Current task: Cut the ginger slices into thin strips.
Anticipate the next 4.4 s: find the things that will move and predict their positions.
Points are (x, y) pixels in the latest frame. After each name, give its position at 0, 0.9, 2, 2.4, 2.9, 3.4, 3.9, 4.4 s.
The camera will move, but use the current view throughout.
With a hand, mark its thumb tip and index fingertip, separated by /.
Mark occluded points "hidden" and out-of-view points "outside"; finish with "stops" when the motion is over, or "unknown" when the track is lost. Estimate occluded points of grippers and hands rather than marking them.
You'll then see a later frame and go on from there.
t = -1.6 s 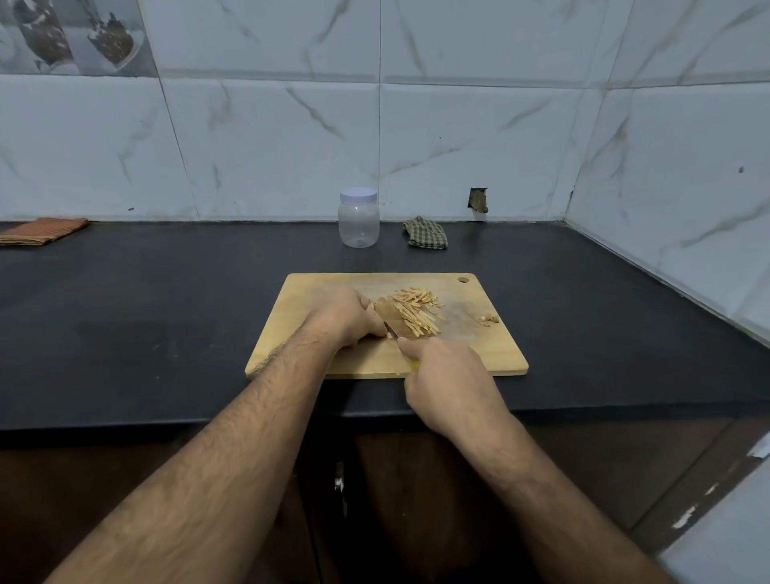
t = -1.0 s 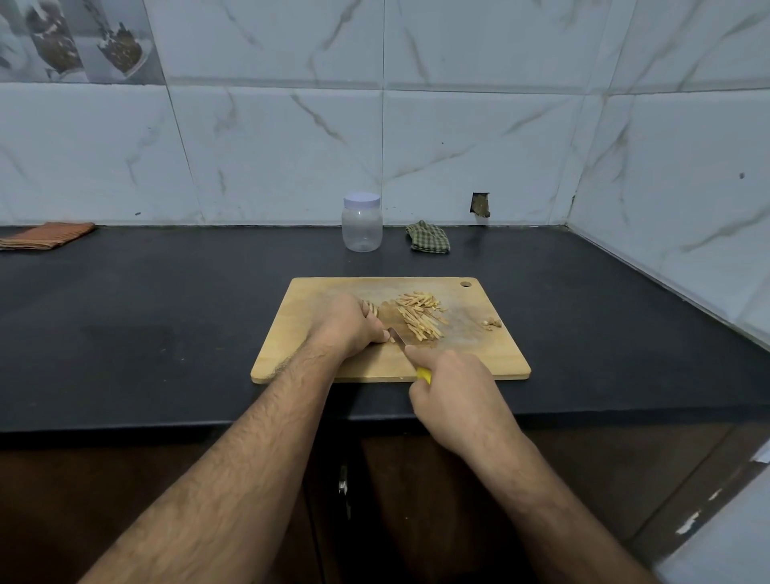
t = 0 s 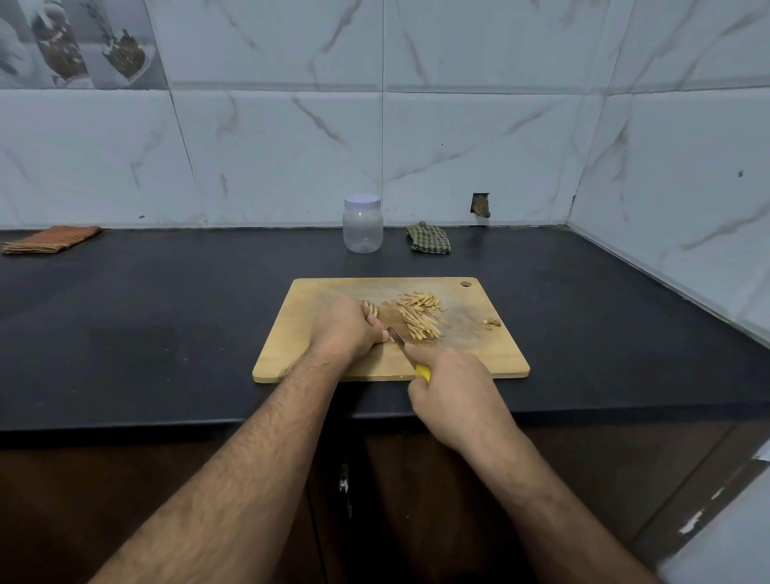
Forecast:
yellow-handled knife: (409, 354) (416, 363) (410, 328) (393, 326) (395, 324) (412, 327) (421, 357) (416, 352)
ginger slice: hidden hidden (356, 311) (355, 311) (352, 310) (379, 324) (397, 339) (400, 341)
left hand: (387, 331)/(382, 334) (387, 330)/(378, 334) (352, 322)/(347, 294) (352, 306)/(349, 307) (345, 305)/(338, 317) (380, 323)/(372, 331) (392, 325)/(381, 335) (392, 335)/(389, 339)
right hand: (421, 371)/(403, 332) (435, 383)/(412, 342) (423, 349)/(406, 313) (400, 343)/(387, 313) (398, 338)/(393, 305) (421, 348)/(402, 310) (432, 378)/(412, 347) (427, 366)/(411, 326)

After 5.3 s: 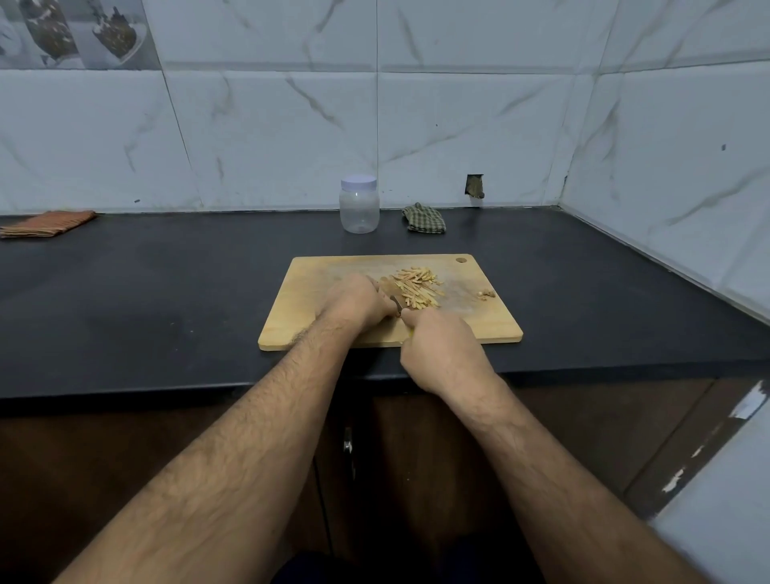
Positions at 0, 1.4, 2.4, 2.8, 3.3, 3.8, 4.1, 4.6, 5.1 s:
yellow-handled knife: (408, 319) (408, 326) (413, 329) (417, 335) (413, 335) (417, 314) (403, 299) stops
left hand: (392, 307)/(386, 311) (396, 305)/(385, 310) (395, 305)/(380, 310) (399, 304)/(382, 310) (374, 305)/(366, 305) (349, 283)/(347, 279) (360, 279)/(354, 271) (359, 278)/(359, 274) (356, 275)/(366, 272)
right hand: (415, 339)/(398, 311) (421, 344)/(402, 317) (425, 344)/(406, 316) (431, 354)/(409, 330) (423, 346)/(403, 309) (426, 327)/(408, 290) (416, 314)/(398, 288) stops

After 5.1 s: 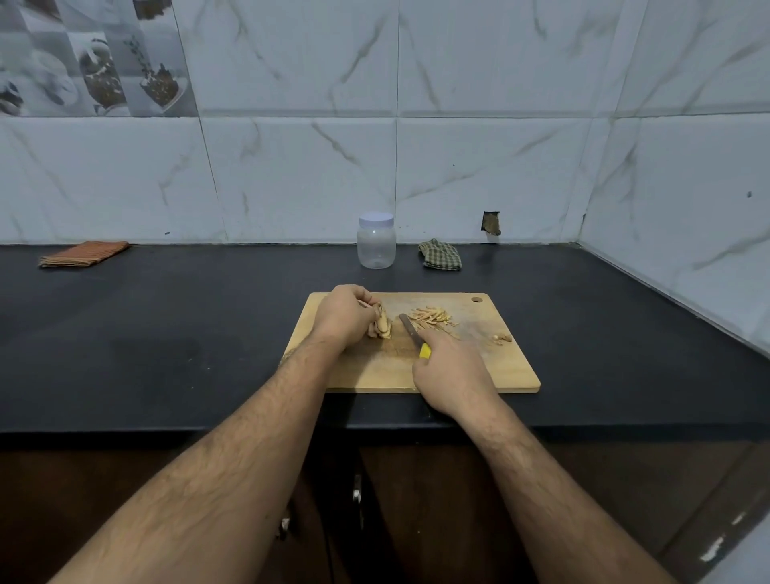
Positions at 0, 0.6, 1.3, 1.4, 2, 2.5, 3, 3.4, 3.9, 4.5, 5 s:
yellow-handled knife: (419, 341) (437, 360) (425, 369) (434, 379) (426, 365) (425, 369) (433, 368) (422, 366) (436, 387) (423, 365) (424, 369)
ginger slice: (380, 318) (409, 353) stops
left hand: (371, 316)/(380, 313) (403, 344)/(400, 333) (413, 363)/(410, 349) (413, 364)/(413, 351) (415, 365)/(409, 348) (416, 362)/(411, 347) (415, 363)/(406, 343) (415, 363)/(405, 346) (413, 361)/(409, 350) (413, 361)/(405, 345) (412, 362)/(409, 350)
right hand: (425, 359)/(414, 332) (450, 379)/(428, 337) (435, 387)/(415, 353) (444, 402)/(422, 364) (434, 380)/(418, 341) (436, 387)/(419, 351) (444, 383)/(427, 343) (431, 379)/(413, 342) (446, 406)/(425, 369) (427, 379)/(416, 343) (437, 389)/(414, 350)

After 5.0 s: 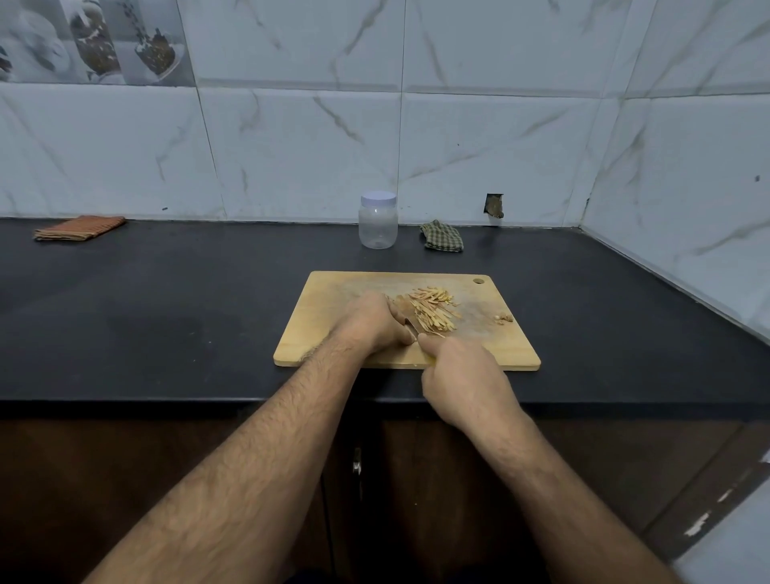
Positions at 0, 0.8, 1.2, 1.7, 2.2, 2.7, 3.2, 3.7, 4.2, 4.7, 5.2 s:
yellow-handled knife: (426, 346) (426, 342) (422, 344) (427, 353) (433, 348) (421, 346) (430, 365) (434, 348) (427, 353) (437, 326) (439, 316)
left hand: (413, 339)/(410, 328) (403, 322)/(398, 328) (404, 328)/(398, 330) (406, 327)/(397, 327) (408, 327)/(397, 329) (406, 330)/(399, 330) (407, 327)/(398, 329) (404, 328)/(400, 331) (387, 315)/(390, 323) (374, 308)/(375, 311) (397, 312)/(376, 285)
right hand: (438, 365)/(416, 327) (437, 356)/(421, 317) (433, 358)/(417, 318) (441, 370)/(420, 336) (448, 366)/(428, 323) (431, 361)/(414, 322) (446, 390)/(422, 350) (447, 366)/(424, 333) (438, 370)/(419, 335) (451, 346)/(430, 312) (456, 329)/(434, 301)

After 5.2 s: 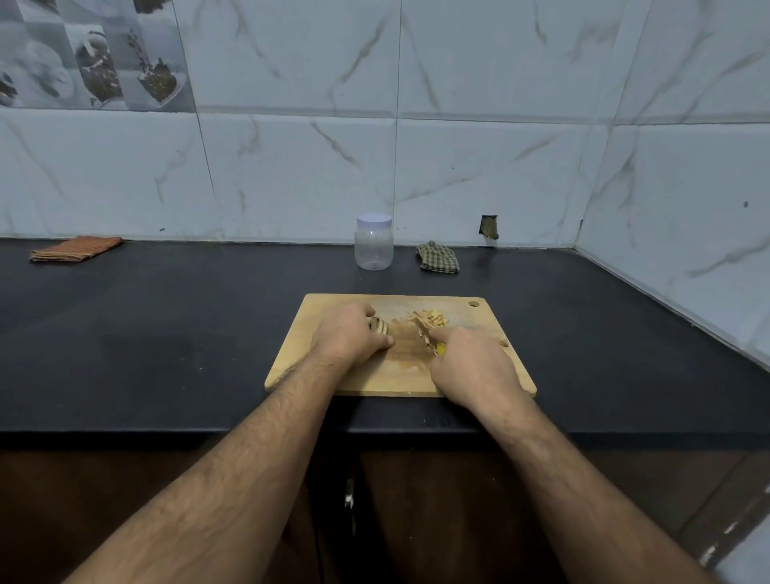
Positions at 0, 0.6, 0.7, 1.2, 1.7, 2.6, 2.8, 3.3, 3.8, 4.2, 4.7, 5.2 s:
yellow-handled knife: (433, 342) (406, 334) (407, 332) (405, 329) (406, 346) (405, 345) (406, 342) (423, 342) (416, 355) (411, 357) (422, 381) (412, 357)
ginger slice: (383, 328) (383, 328) (383, 328) (380, 326) (386, 334) (382, 334) (382, 334) (399, 347) stops
left hand: (391, 336)/(371, 309) (381, 334)/(375, 306) (379, 335)/(379, 310) (382, 339)/(377, 315) (396, 352)/(381, 321) (390, 358)/(378, 327) (390, 357)/(379, 326) (408, 362)/(395, 331) (402, 357)/(398, 337) stops
right hand: (450, 356)/(429, 327) (414, 344)/(405, 317) (416, 344)/(406, 321) (411, 345)/(406, 320) (411, 352)/(395, 336) (413, 353)/(401, 332) (413, 351)/(402, 325) (425, 351)/(416, 322) (426, 366)/(409, 334) (422, 371)/(402, 351) (438, 407)/(415, 368) (427, 374)/(407, 335)

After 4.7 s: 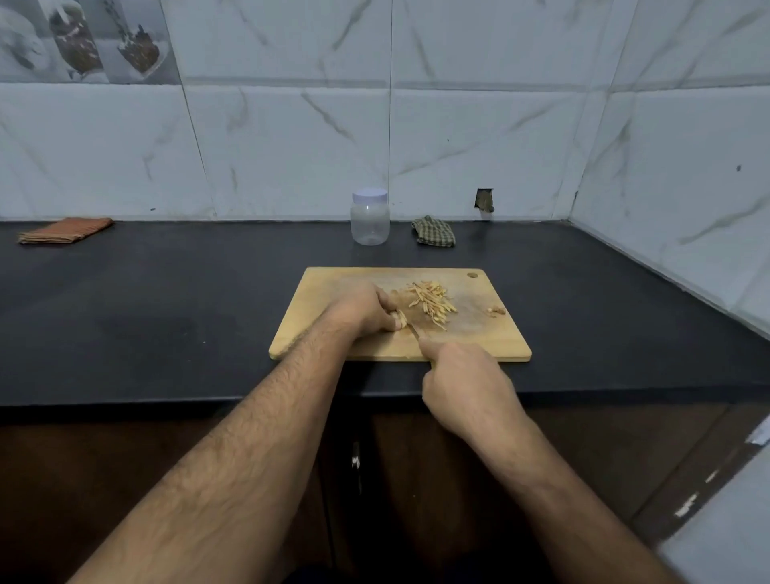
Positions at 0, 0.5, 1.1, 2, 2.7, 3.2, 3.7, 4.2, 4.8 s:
yellow-handled knife: (423, 347) (413, 325) (413, 330) (409, 324) (421, 346) (411, 327) (402, 322) (419, 348) (408, 325)
right hand: (439, 370)/(416, 335) (428, 339)/(407, 303) (424, 344)/(403, 315) (421, 336)/(401, 310) (436, 370)/(414, 333) (423, 346)/(403, 302) (414, 335)/(395, 317) (439, 372)/(414, 340) (420, 341)/(398, 306)

